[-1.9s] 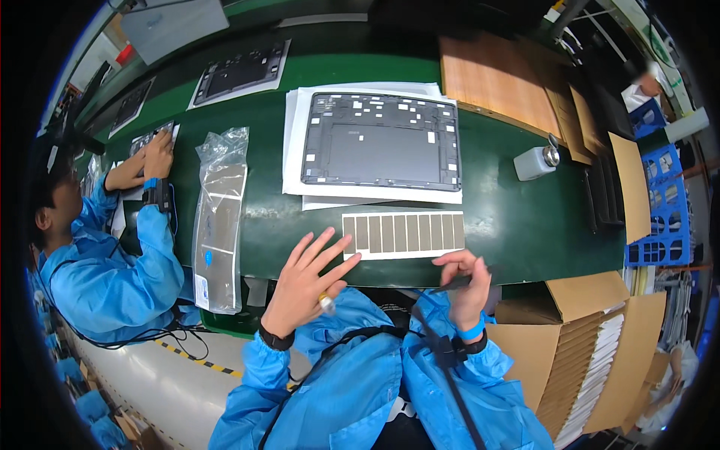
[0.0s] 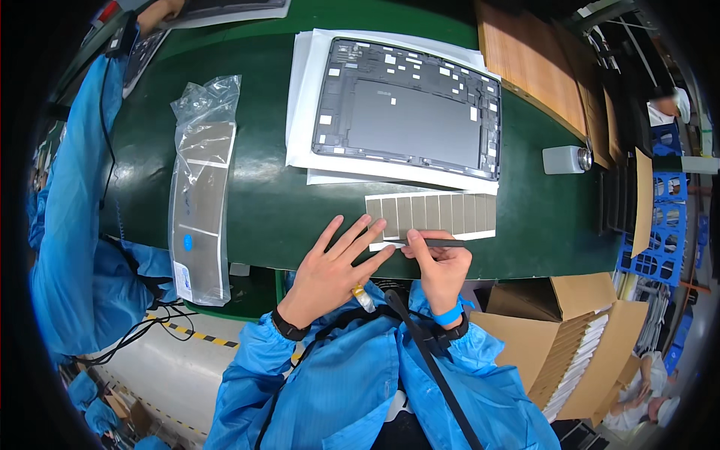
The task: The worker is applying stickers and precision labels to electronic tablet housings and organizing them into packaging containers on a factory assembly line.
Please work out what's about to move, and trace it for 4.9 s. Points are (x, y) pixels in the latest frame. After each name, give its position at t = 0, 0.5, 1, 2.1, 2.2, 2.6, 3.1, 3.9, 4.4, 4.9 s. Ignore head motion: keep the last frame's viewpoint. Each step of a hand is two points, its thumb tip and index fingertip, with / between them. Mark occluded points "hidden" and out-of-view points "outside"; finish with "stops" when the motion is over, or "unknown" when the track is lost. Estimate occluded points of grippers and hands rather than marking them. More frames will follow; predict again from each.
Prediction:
black tweezers: (428, 243) (434, 245) (531, 103) (510, 102) (511, 100) (523, 101) (487, 108) (525, 110) (531, 110) (475, 112)
small yellow and white applicator: (363, 298) (363, 296) (447, 124) (454, 106) (456, 107) (459, 115) (375, 86) (313, 65) outside outside
dark grey tablet housing: (407, 109) (407, 109) (407, 109) (407, 109) (407, 109) (407, 109) (415, 116) (429, 91) (390, 21) (328, 4)
white foam sleeve: (399, 112) (399, 112) (399, 112) (399, 112) (399, 112) (399, 112) (399, 112) (413, 99) (382, 25) (317, 8)
white foam sleeve: hidden hidden hidden hidden hidden hidden hidden hidden (394, 113) (385, 97)
left hand: (364, 273)/(393, 250) (367, 274)/(392, 248) (425, 113)/(462, 96) (447, 96)/(473, 84) (446, 95)/(475, 86) (444, 96)/(476, 89) (361, 82)/(379, 59) (330, 74)/(324, 71) outside outside
right hand: (412, 235)/(410, 237) (425, 239)/(425, 238) (524, 91)/(518, 97) (504, 88)/(498, 96) (504, 87)/(498, 95) (520, 89)/(512, 98) (485, 107)/(485, 94) (505, 98)/(500, 105) (525, 94)/(500, 96) (462, 112)/(469, 112)

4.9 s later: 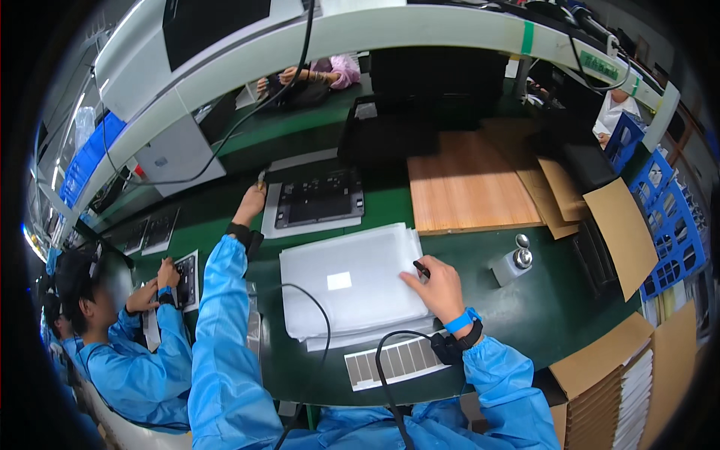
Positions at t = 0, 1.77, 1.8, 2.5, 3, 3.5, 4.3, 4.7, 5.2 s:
black tweezers: (422, 269) hidden hidden (444, 247) (372, 312) (384, 242) (377, 234) (380, 234) (353, 402)
small yellow and white applicator: (261, 179) (264, 309) (269, 307) (290, 305) (338, 306) (351, 237) (357, 247) (362, 247) (306, 383)
dark grey tablet housing: (319, 198) (236, 242) stops
dark grey tablet housing: hidden (495, 244) (513, 237) (384, 267) (370, 281) stops
white foam sleeve: (313, 204) (238, 239) stops
white foam sleeve: (353, 281) (339, 280) (346, 279) (368, 281) stops
left hand: (264, 184)/(264, 191) (271, 300)/(286, 307) (273, 300)/(289, 308) (285, 302)/(285, 289) (369, 334)/(331, 278) (364, 314)/(337, 274) (362, 317)/(360, 298) (361, 321)/(357, 299) (323, 371)/(358, 373)
right hand: (410, 274)/(418, 271) (553, 247)/(550, 237) (572, 249)/(569, 239) (431, 248)/(431, 241) (341, 326)/(342, 312) (365, 249)/(369, 250) (368, 243)/(376, 244) (372, 240)/(383, 238) (353, 395)/(349, 389)

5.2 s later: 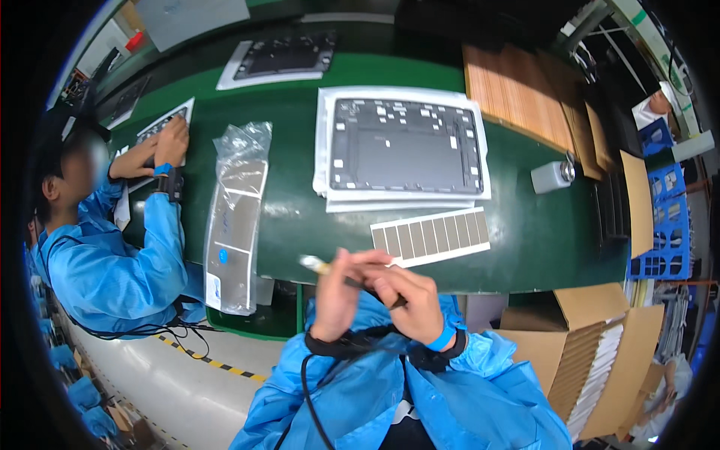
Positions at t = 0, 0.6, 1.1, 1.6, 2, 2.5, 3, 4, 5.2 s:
black tweezers: (377, 292) (429, 254) (422, 248) (422, 253) (424, 252) (490, 232) (495, 127) (489, 128) (475, 142)
small yellow and white applicator: (315, 265) (327, 311) (364, 300) (367, 300) (367, 298) (357, 294) (445, 141) (442, 140) (328, 128)
left hand: (340, 250)/(381, 255) (359, 299)/(362, 288) (369, 291)/(391, 266) (374, 287)/(394, 261) (376, 288)/(395, 262) (366, 279)/(387, 254) (428, 134)/(456, 123) (432, 141)/(452, 121) (333, 131)/(331, 127)
right hand: (378, 283)/(373, 275) (411, 256)/(412, 250) (410, 246)/(410, 244) (408, 250)/(411, 248) (409, 249)/(412, 249) (478, 226)/(477, 224) (486, 120)/(485, 122) (479, 120)/(477, 124) (471, 144)/(479, 145)

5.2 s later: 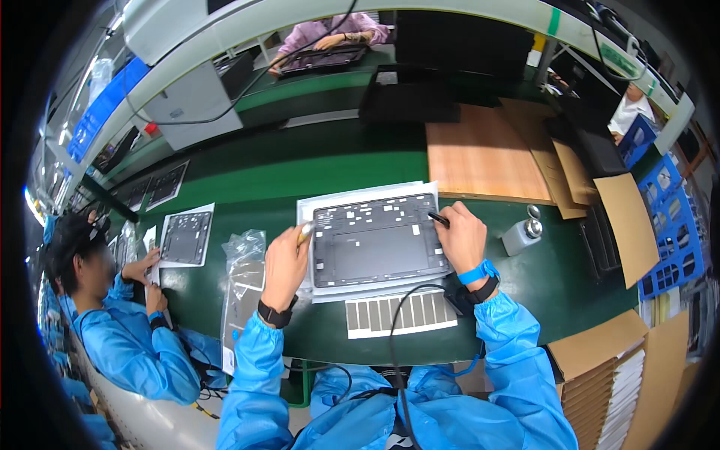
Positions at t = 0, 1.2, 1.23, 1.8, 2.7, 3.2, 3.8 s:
black tweezers: (439, 219) (471, 203) (470, 205) (474, 222) (483, 256) (466, 247) (450, 238)
small yellow and white applicator: (305, 233) (284, 144) (282, 142) (263, 170) (294, 237) (289, 255) (293, 250)
dark grey tablet housing: (379, 238) (348, 159) (344, 154) (271, 167) stops
dark grey tablet housing: hidden hidden hidden hidden (400, 247) (515, 241) (377, 237)
white foam sleeve: (375, 240) (347, 163) (345, 159) (316, 158) stops
white foam sleeve: hidden (371, 237) (371, 237) (374, 234) (392, 247) (369, 238) (376, 240)
left hand: (308, 235)/(308, 231) (294, 150)/(301, 157) (295, 148)/(302, 155) (272, 173)/(281, 179) (306, 241)/(321, 245) (292, 259)/(293, 263) (299, 254)/(292, 239)
right hand: (435, 222)/(443, 221) (457, 199)/(446, 203) (456, 201)/(446, 206) (434, 212)/(441, 211) (450, 268)/(457, 247) (563, 270)/(562, 270) (429, 235)/(428, 242)

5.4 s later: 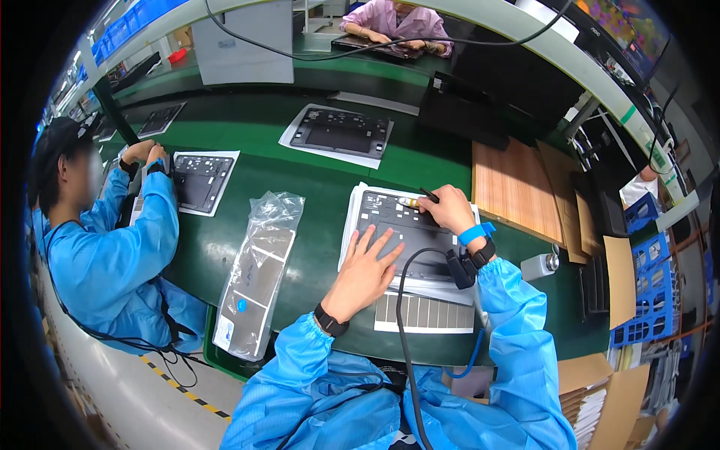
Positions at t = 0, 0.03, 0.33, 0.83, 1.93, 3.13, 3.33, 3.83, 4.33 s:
black tweezers: (430, 196) (429, 195) (429, 195) (404, 343) (427, 323) (428, 325) (429, 325) (430, 326) (509, 223)
small yellow and white applicator: (409, 202) (409, 203) (411, 201) (328, 317) (381, 354) (380, 354) (380, 354) (380, 354) (418, 252)
left hand: (393, 268)/(403, 246) (393, 268)/(403, 246) (394, 269)/(402, 245) (351, 323)/(374, 328) (376, 343)/(395, 330) (374, 344)/(394, 330) unknown
right hand: (418, 199)/(423, 206) (418, 200)/(424, 207) (423, 198)/(428, 205) (402, 340)/(398, 329) (417, 320)/(417, 318) (417, 321)/(417, 320) (417, 321)/(418, 320) (420, 322)/(420, 320) (499, 219)/(496, 220)

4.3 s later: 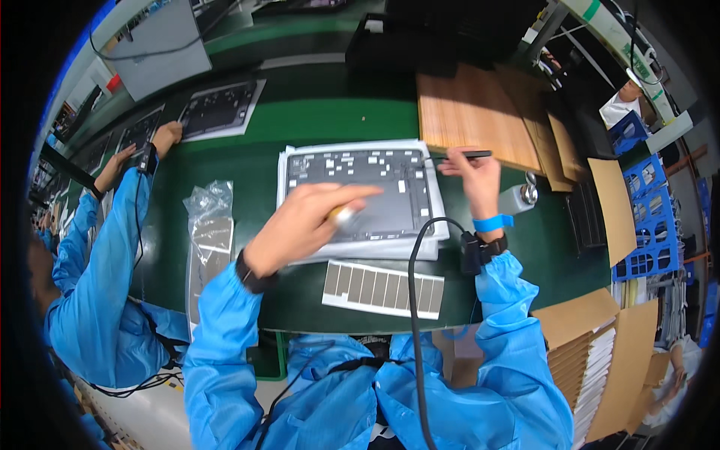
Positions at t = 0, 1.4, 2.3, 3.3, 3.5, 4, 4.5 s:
black tweezers: (464, 155) (461, 150) (426, 169) (431, 192) (440, 196) (467, 209) hidden
small yellow and white applicator: (342, 214) (393, 191) (287, 220) (256, 90) (252, 154) (238, 213) (268, 217)
dark grey tablet housing: (360, 196) (360, 196) (349, 192) (315, 95) stops
white foam sleeve: (361, 198) (361, 198) (350, 195) (316, 100) stops
tablet housing in white sleeve: hidden hidden hidden (361, 204) (363, 203) (350, 202) (380, 208)
left hand: (352, 213)/(370, 196) (385, 178)/(405, 161) (278, 224)/(271, 220) (258, 95)/(255, 97) (256, 159)/(259, 151) (241, 210)/(260, 209) (276, 217)/(287, 221)
right hand: (450, 152)/(447, 154) (448, 145)/(446, 150) (415, 174)/(422, 175) (421, 200)/(431, 201) (428, 177)/(435, 178) (441, 212)/(433, 207) (457, 224)/(459, 218)

